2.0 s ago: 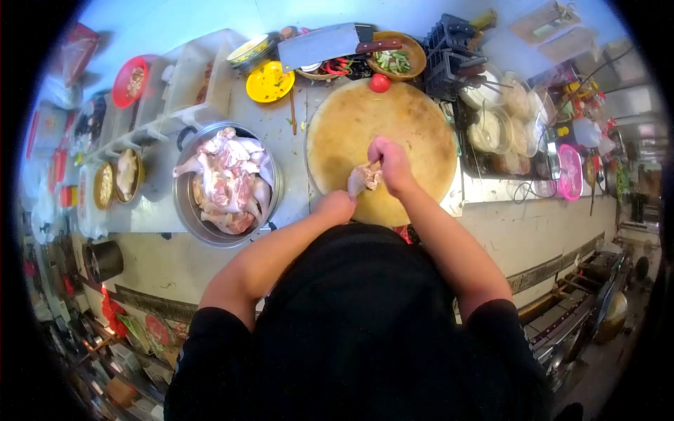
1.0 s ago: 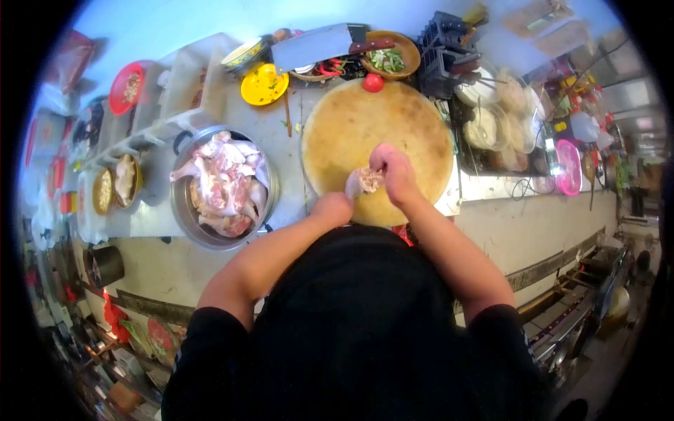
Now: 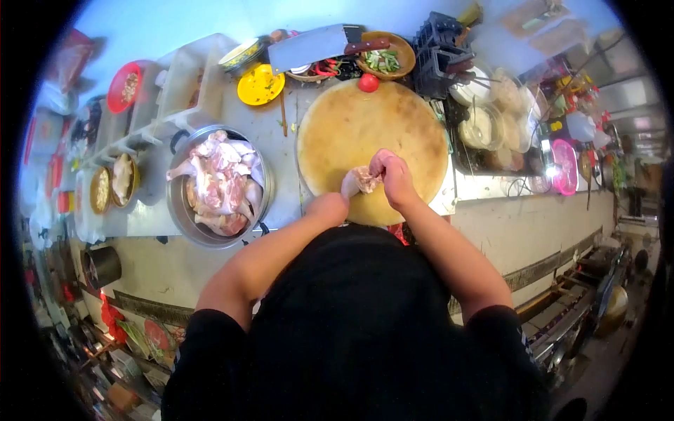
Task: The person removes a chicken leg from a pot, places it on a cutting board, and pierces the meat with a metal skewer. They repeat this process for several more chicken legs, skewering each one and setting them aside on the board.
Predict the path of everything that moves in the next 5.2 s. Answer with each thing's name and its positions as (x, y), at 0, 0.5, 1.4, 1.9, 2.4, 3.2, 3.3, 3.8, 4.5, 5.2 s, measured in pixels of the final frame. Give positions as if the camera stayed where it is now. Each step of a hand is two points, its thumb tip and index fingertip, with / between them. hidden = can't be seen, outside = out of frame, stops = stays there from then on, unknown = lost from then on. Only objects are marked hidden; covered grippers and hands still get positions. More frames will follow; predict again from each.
raw chicken leg: (359, 180) (348, 187) (352, 184) (356, 181) (360, 183) (358, 138) (352, 115) (345, 105) stops
raw chicken leg: hidden hidden hidden hidden hidden hidden hidden hidden (272, 113) (365, 182)
thin metal skewer: (374, 176) hidden hidden (366, 167) (376, 171) (421, 178) (417, 179) (422, 179) (424, 175) (375, 165)
left hand: (345, 200)/(339, 207) (338, 203)/(333, 207) (336, 204)/(332, 208) (337, 203)/(331, 207) (338, 207)/(333, 213) (344, 154)/(349, 166) (349, 140)/(353, 153) (207, 145)/(202, 137) (256, 111)/(254, 110) (339, 190)/(339, 188)
right hand: (385, 158)/(380, 171) (361, 164)/(360, 178) (363, 160)/(361, 177) (372, 146)/(371, 161) (391, 147)/(390, 162) (440, 156)/(433, 168) (437, 157)/(431, 168) (446, 157)/(441, 169) (445, 151)/(439, 161) (393, 144)/(394, 162)

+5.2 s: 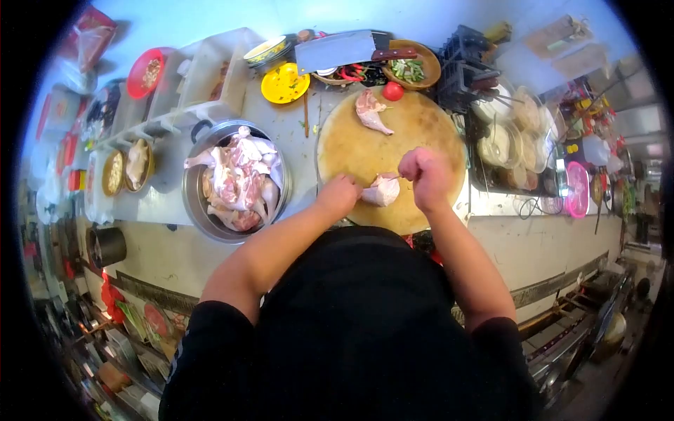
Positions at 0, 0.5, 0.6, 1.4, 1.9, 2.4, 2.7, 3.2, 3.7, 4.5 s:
right hand: (416, 157)/(415, 175) (411, 154)/(407, 172) (401, 160)/(399, 176) (407, 168)/(406, 186) (412, 173)/(410, 188) (432, 159)/(432, 175) (414, 164)/(412, 181) (406, 151)/(406, 166) (400, 152)/(400, 167) (391, 159)/(388, 177)

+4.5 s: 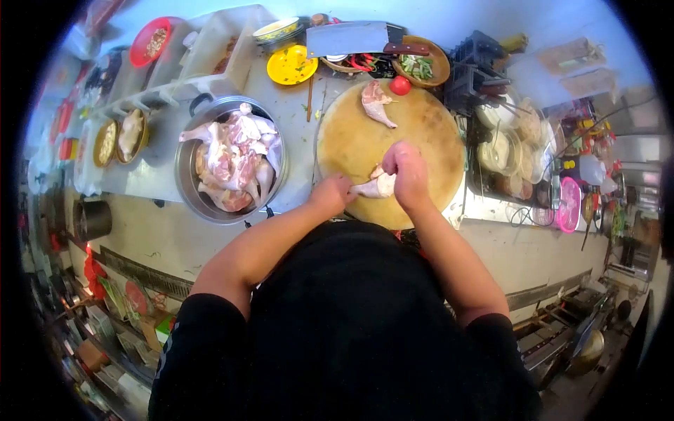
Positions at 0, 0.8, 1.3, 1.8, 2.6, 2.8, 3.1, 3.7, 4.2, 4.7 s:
thin metal skewer: hidden hidden (379, 182) hidden hidden hidden hidden (388, 174) (401, 178) (412, 182)
right hand: (397, 151)/(391, 169) (390, 153)/(382, 171) (407, 156)/(396, 177) (401, 163)/(392, 182) (401, 164)/(395, 183) (402, 165)/(395, 182) (400, 158)/(393, 178) (415, 149)/(406, 168) (413, 167)/(409, 184) (447, 157)/(444, 171)

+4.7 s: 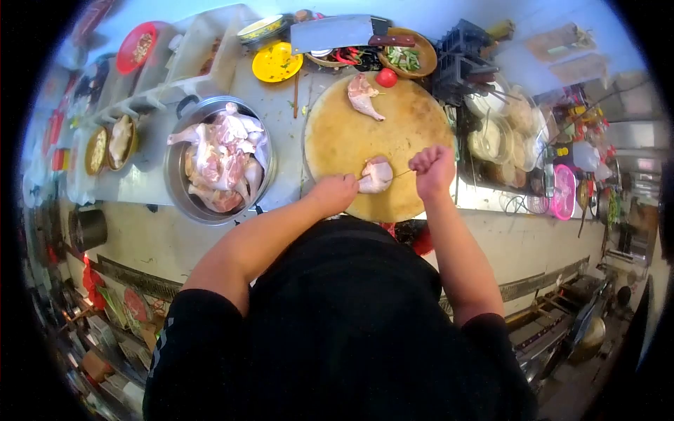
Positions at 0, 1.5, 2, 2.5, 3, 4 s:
raw chicken leg: (375, 176) (369, 163) (367, 165) (363, 166) (369, 165) (373, 165)
left hand: (346, 194)/(347, 189) (346, 183)/(339, 179) (342, 184)/(338, 183) (345, 183)/(339, 182) (347, 181)/(341, 180) (349, 179)/(345, 175)
right hand: (436, 146)/(434, 161) (398, 131)/(387, 148) (383, 131)/(378, 150) (378, 140)/(377, 159) (390, 131)/(386, 149) (399, 145)/(399, 160)

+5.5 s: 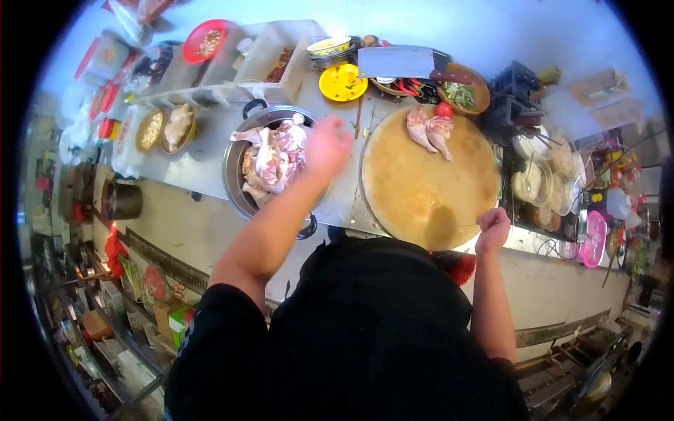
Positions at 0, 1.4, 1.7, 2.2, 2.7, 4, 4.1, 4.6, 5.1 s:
thin metal skewer: (470, 225) (463, 219) (430, 175) hidden hidden (430, 193) (430, 193) (418, 181) (431, 189)
left hand: (349, 133)/(338, 125) (398, 194)/(397, 187) (401, 197)/(397, 193) (399, 195)/(393, 193) (401, 194)/(392, 190) (411, 193)/(400, 193) (414, 191)/(404, 191) (421, 194)/(415, 197) (424, 194)/(413, 196)
right hand: (498, 211)/(491, 221) (489, 202)/(481, 213) (451, 161)/(445, 176) (437, 155)/(431, 172) (440, 170)/(434, 185) (447, 207)/(449, 201) (449, 207)/(450, 202) (434, 193)/(435, 192) (440, 196)/(443, 195)

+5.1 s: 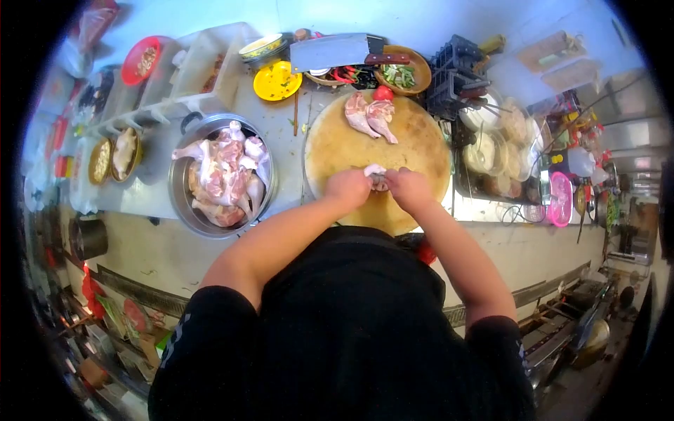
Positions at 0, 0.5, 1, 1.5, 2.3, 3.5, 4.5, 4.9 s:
raw chicken leg: (376, 177) (378, 179) (374, 178) (373, 178) (377, 178) (385, 180) (400, 185) (366, 179)
thin metal skewer: (377, 175) (386, 177) (385, 185) (382, 186) (378, 189) (390, 183) (440, 204) (417, 187)
left hand: (370, 182)/(360, 185) (370, 183)/(359, 187) (365, 184)/(354, 189) (365, 186)/(354, 192) (370, 188)/(360, 192) (379, 195)/(367, 196) (394, 191)/(388, 178) (362, 184)/(358, 181)
right hand: (387, 181)/(390, 179) (403, 186)/(406, 185) (407, 195)/(412, 195) (402, 195)/(405, 194) (395, 199)/(393, 194) (408, 188)/(402, 185) (444, 209)/(445, 206) (429, 194)/(429, 186)

